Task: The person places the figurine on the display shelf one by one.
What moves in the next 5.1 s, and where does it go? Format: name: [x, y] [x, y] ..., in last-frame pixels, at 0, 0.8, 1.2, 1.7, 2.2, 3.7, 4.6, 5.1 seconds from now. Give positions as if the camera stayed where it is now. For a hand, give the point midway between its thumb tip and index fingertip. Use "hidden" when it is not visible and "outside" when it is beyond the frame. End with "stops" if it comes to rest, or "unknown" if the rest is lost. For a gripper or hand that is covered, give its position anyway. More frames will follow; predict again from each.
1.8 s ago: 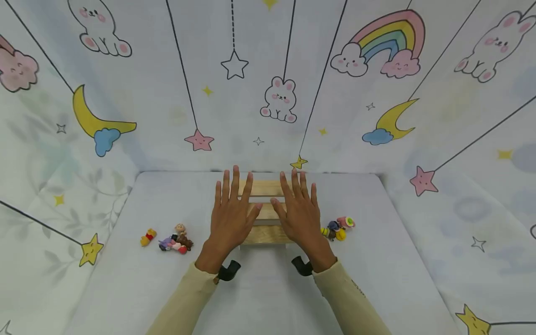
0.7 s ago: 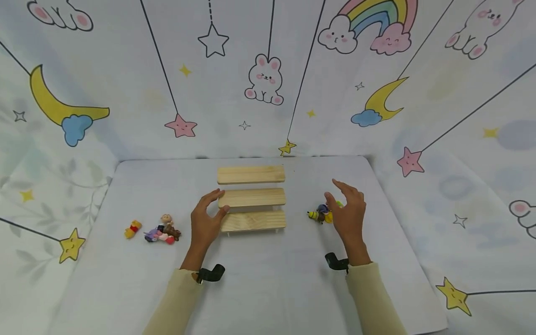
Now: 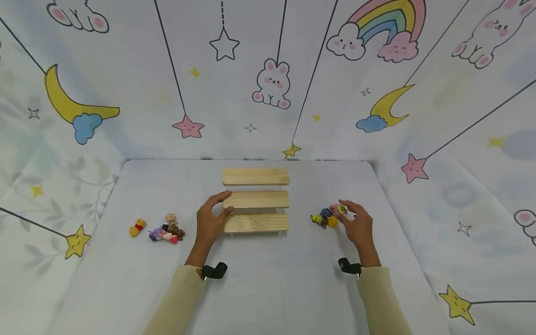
pink figurine with green and white hat: [338, 209] [338, 208] [329, 192] [319, 177] [306, 170] [280, 170] stops
right hand: [341, 208] [338, 205] [330, 189] [319, 174] [306, 167] [282, 166] [317, 178] [324, 197]

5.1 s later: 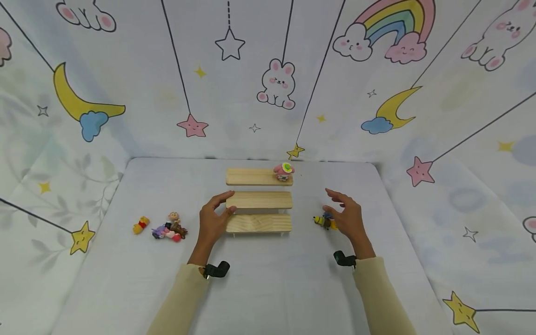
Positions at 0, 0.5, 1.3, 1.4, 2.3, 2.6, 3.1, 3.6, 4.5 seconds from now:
small blue-gray figurine: [327, 216] [327, 216] [325, 213] [325, 213] [322, 202] [317, 198] [307, 194] [295, 195] [287, 198]
right hand: [327, 199] [330, 211] [326, 213] [325, 213] [322, 202] [317, 198] [307, 195] [295, 195] [284, 197]

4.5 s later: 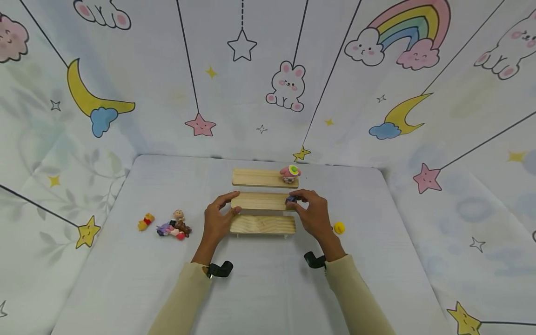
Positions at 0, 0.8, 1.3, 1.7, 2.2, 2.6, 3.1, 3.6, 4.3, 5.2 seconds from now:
yellow and black bee figurine: [323, 226] [323, 226] [323, 226] [323, 226] [323, 226] [323, 227] [324, 222] [321, 218] [314, 216] [295, 222]
right hand: [290, 200] [288, 199] [304, 195] [319, 200] [322, 220] [322, 228] [323, 223] [321, 219] [313, 217] [293, 222]

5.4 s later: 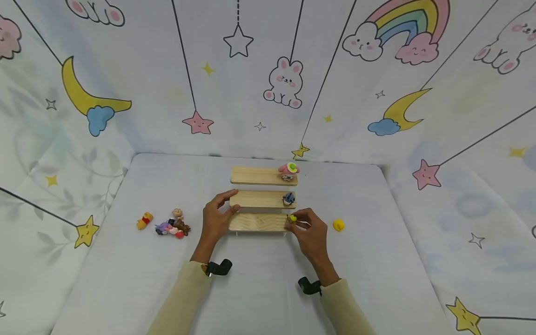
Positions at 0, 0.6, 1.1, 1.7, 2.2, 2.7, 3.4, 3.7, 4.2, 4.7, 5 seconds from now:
yellow duck figurine: [338, 225] [338, 225] [338, 225] [338, 225] [338, 225] [338, 225] [338, 225] [337, 224] [337, 223] [335, 220] [332, 215]
right hand: [291, 220] [289, 219] [289, 218] [289, 218] [303, 218] [328, 216] [342, 224] [341, 224] [341, 224] [339, 221] [335, 215]

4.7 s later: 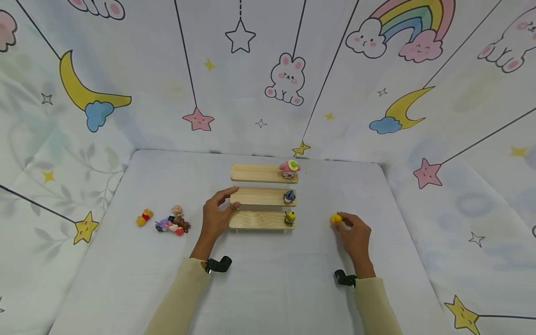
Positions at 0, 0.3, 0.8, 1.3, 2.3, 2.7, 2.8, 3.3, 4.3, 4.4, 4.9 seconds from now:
yellow duck figurine: [336, 219] [334, 214] [328, 202] [323, 189] [314, 173] [305, 167] [299, 165] [281, 162] [265, 171] stops
right hand: [339, 219] [336, 214] [329, 203] [324, 189] [315, 172] [306, 167] [301, 165] [281, 162] [265, 172] stops

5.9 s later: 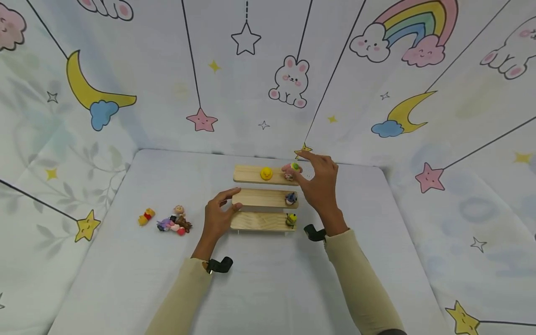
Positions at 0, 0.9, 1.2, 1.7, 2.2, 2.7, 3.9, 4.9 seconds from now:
small beige figurine: [179, 210] [179, 210] [179, 210] [179, 210] [179, 210] [179, 210] [183, 210] [203, 192]
left hand: [242, 197] [242, 197] [242, 197] [226, 196] [200, 199] [184, 202] [187, 209] [207, 190]
right hand: [295, 162] [298, 179] stops

